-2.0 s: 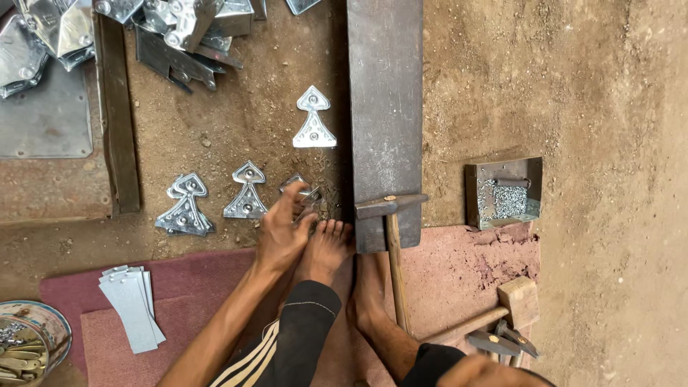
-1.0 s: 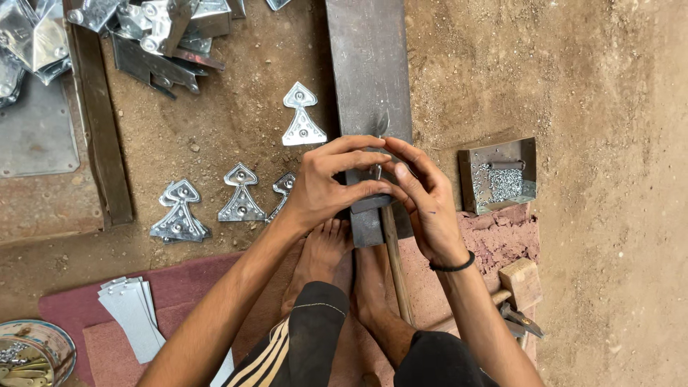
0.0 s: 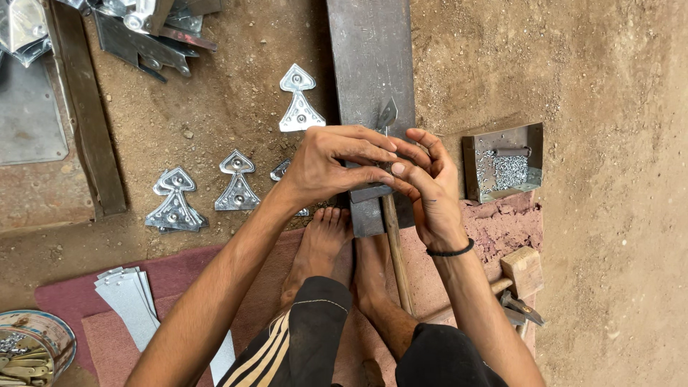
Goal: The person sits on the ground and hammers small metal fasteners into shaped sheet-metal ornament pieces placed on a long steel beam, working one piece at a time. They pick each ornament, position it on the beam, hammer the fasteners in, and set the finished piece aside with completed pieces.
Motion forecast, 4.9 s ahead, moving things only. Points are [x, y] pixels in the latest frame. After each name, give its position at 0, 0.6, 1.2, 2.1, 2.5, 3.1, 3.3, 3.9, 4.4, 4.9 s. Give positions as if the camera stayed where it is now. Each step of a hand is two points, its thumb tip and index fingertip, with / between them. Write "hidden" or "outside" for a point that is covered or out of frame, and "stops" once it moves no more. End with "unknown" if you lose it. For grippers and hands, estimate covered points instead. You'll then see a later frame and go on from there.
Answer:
embossed spade-tipped metal ornament: [387, 140] [395, 137] [492, 206] [481, 231] [470, 227] [474, 217] [467, 212] stops
left hand: [385, 176]/[390, 156] [393, 171]/[396, 151] [441, 200]/[451, 186] [448, 203]/[451, 197] [439, 204]/[442, 199] [437, 206]/[440, 200] stops
right hand: [399, 164]/[411, 131] [410, 161]/[434, 135] [458, 213]/[465, 203] [460, 234]/[465, 231] [450, 230]/[459, 228] [455, 219]/[457, 216] [449, 217]/[450, 214] [448, 216]/[449, 213] [450, 216]/[451, 212] [445, 212]/[449, 211]

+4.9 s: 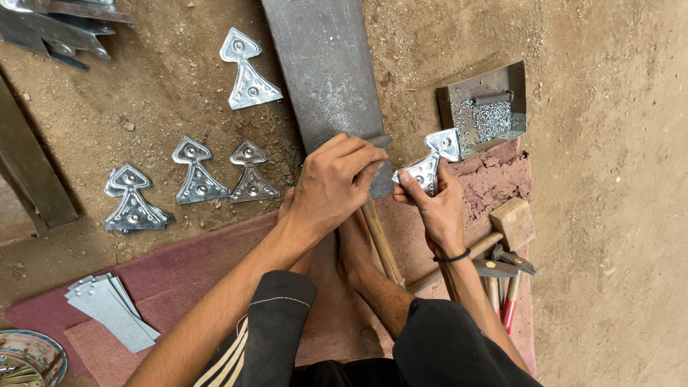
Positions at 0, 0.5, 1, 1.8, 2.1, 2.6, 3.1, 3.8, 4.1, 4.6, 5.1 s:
embossed spade-tipped metal ornament: [429, 166] [408, 163] [430, 162] [360, 175] [385, 162] [327, 181] [291, 170] [258, 106] [253, 105] [313, 175] [304, 171]
embossed spade-tipped metal ornament: hidden hidden hidden [326, 171] [221, 98] [215, 154] [145, 174] stops
left hand: [379, 164]/[381, 156] [391, 161]/[392, 151] [375, 179]/[373, 149] [325, 206]/[328, 180] [202, 114]/[194, 104] [201, 161]/[191, 153] [295, 184]/[287, 159] [253, 111]/[256, 116] [243, 109]/[243, 107] [294, 172]/[298, 165] [278, 166]/[281, 160]
right hand: [403, 175]/[409, 172] [398, 173]/[390, 163] [431, 171]/[414, 174] [375, 187]/[369, 175] [391, 182]/[390, 169] [342, 197]/[345, 182] [353, 181]/[347, 175] [474, 114]/[477, 107] [368, 115]/[366, 103] [333, 153]/[328, 145] [355, 147]/[341, 136]

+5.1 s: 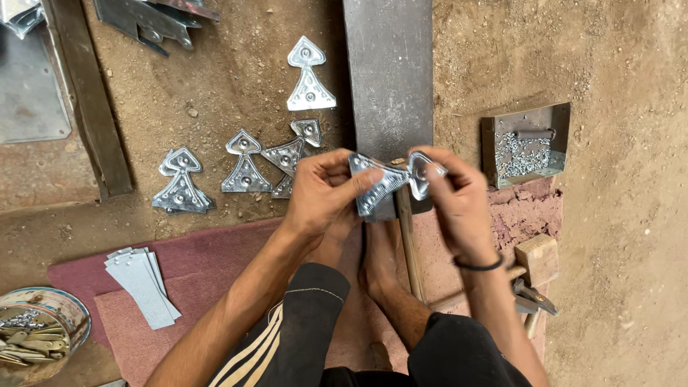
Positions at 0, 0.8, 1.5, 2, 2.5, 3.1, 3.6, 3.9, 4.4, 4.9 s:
wooden-handled cross-peen hammer: [403, 206] [403, 206] [403, 206] [443, 185] [443, 180] [479, 199] [430, 185] [411, 208] [404, 212] [404, 212]
embossed spade-tipped metal ornament: [391, 180] [363, 134] [377, 132] [377, 137] [373, 137] [374, 139] [368, 145] [349, 124] [354, 133] [347, 144]
left hand: [372, 172]/[373, 166] [356, 137]/[350, 127] [370, 132]/[364, 125] [369, 134]/[359, 135] [366, 132]/[356, 134] [367, 136]/[350, 144] [361, 140]/[348, 145] [347, 133]/[336, 123] [352, 144]/[342, 112] [335, 141]/[339, 125]
right hand: [444, 165]/[428, 152] [533, 160]/[535, 159] [408, 223]/[437, 208] [457, 234]/[444, 240] [455, 226]/[442, 234] [448, 228]/[450, 232] [446, 240]/[446, 239] [451, 232]/[435, 243] [505, 184]/[514, 183] [497, 185]/[503, 181]

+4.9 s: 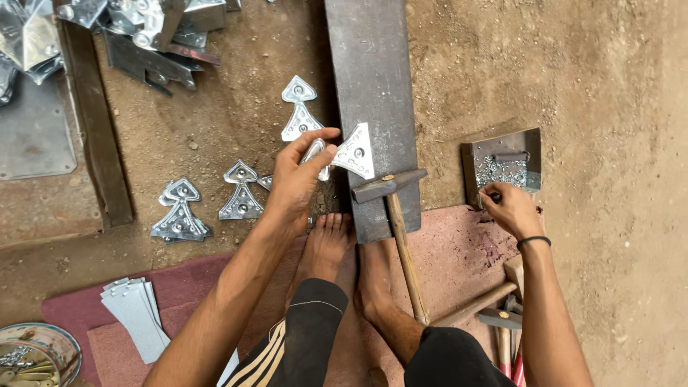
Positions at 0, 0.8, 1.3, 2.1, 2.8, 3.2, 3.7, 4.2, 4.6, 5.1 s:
wooden-handled cross-peen hammer: [397, 219] [397, 219] [397, 219] [428, 208] [404, 196] [589, 331] [410, 223] stops
embossed spade-tipped metal ornament: [344, 154] [339, 145] [358, 147] [360, 153] [357, 153] [359, 153] [256, 95] [303, 120] stops
embossed spade-tipped metal ornament: [265, 182] [265, 182] [265, 182] [265, 182] [265, 182] [265, 182] [265, 182] [265, 182] [265, 182] [322, 164]
left hand: [334, 152]/[337, 138] [322, 145]/[316, 137] [336, 142]/[333, 138] [344, 148]/[336, 150] [340, 152]/[332, 153] [339, 151]/[331, 152] [246, 92]/[242, 95] [299, 117]/[290, 90] [289, 208]/[265, 184] [305, 172]/[298, 162]
right hand: [480, 192]/[485, 190] [466, 161]/[471, 159] [393, 207]/[409, 196] [440, 253]/[430, 256] [424, 253]/[423, 253] [478, 291]/[463, 275] [416, 267]/[408, 286] [423, 254]/[415, 258] [475, 198]/[479, 193] [447, 176]/[448, 168]

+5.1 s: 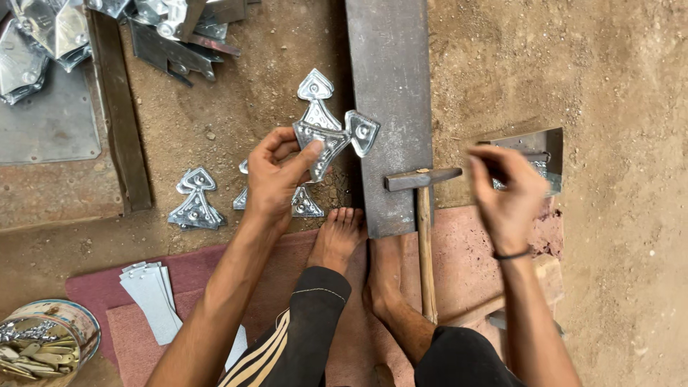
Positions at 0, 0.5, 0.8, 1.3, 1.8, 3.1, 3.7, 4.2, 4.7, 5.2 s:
wooden-handled cross-peen hammer: [424, 214] [424, 214] [424, 214] [424, 214] [439, 195] [425, 214] [418, 221] [418, 221] [418, 221] [450, 231]
embossed spade-tipped metal ornament: [334, 140] [387, 140] [379, 137] [398, 149] [399, 153] [370, 156] [366, 141] [352, 135] [384, 148] [392, 155]
left hand: [316, 147]/[309, 137] [356, 146]/[349, 130] [344, 141]/[335, 125] [372, 153]/[364, 133] [374, 153]/[367, 134] [351, 145]/[341, 137] [357, 152]/[349, 126] [330, 137]/[328, 136] [362, 143]/[357, 139] [378, 146]/[369, 147]
right hand: [472, 158]/[473, 150] [436, 137]/[435, 119] [425, 129]/[419, 109] [429, 246]/[450, 228] [463, 257]/[451, 263] [444, 266]/[435, 279] [409, 149]/[414, 138] [400, 153]/[399, 144] [433, 180]/[432, 168] [461, 267]/[452, 268]

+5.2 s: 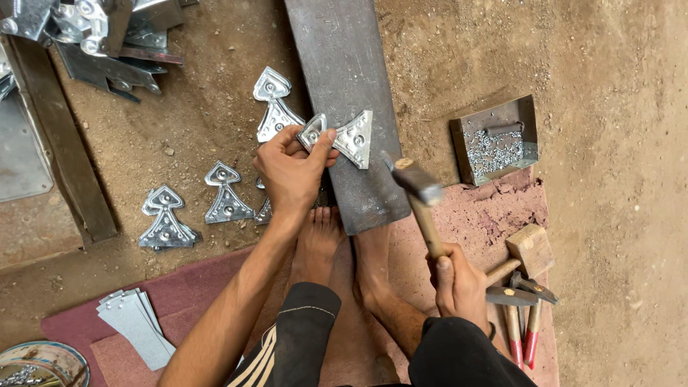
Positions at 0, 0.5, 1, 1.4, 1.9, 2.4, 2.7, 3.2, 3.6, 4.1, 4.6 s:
wooden-handled cross-peen hammer: [423, 213] [411, 194] [507, 212] [387, 200] [377, 221] stops
embossed spade-tipped metal ornament: [343, 138] [337, 140] [332, 144] [315, 141] [262, 111] stops
darker embossed spade-tipped metal ornament: [264, 211] [264, 211] [264, 211] [264, 211] [264, 211] [264, 211] [260, 190] [308, 144] [330, 137] [334, 130] [316, 162]
embossed spade-tipped metal ornament: hidden hidden hidden hidden hidden hidden hidden [307, 144] [327, 135] [328, 127] [232, 133]
left hand: [329, 130]/[321, 133] [323, 134]/[310, 145] [319, 137]/[302, 148] [295, 133]/[282, 129] [262, 107]/[247, 81] [266, 229]/[277, 204] [274, 217]/[276, 195] [323, 186]/[316, 155] [349, 173]/[342, 146] [338, 170]/[336, 150] [189, 138]/[205, 128]
right hand: [439, 251]/[431, 252] [430, 239]/[423, 244] [447, 267]/[443, 255] [406, 249]/[403, 262] [398, 262]/[399, 265] [466, 158]/[471, 152] [466, 166]/[470, 159] [471, 166]/[465, 153] [364, 161]/[358, 154] [371, 153]/[361, 144] [350, 170]/[347, 161]

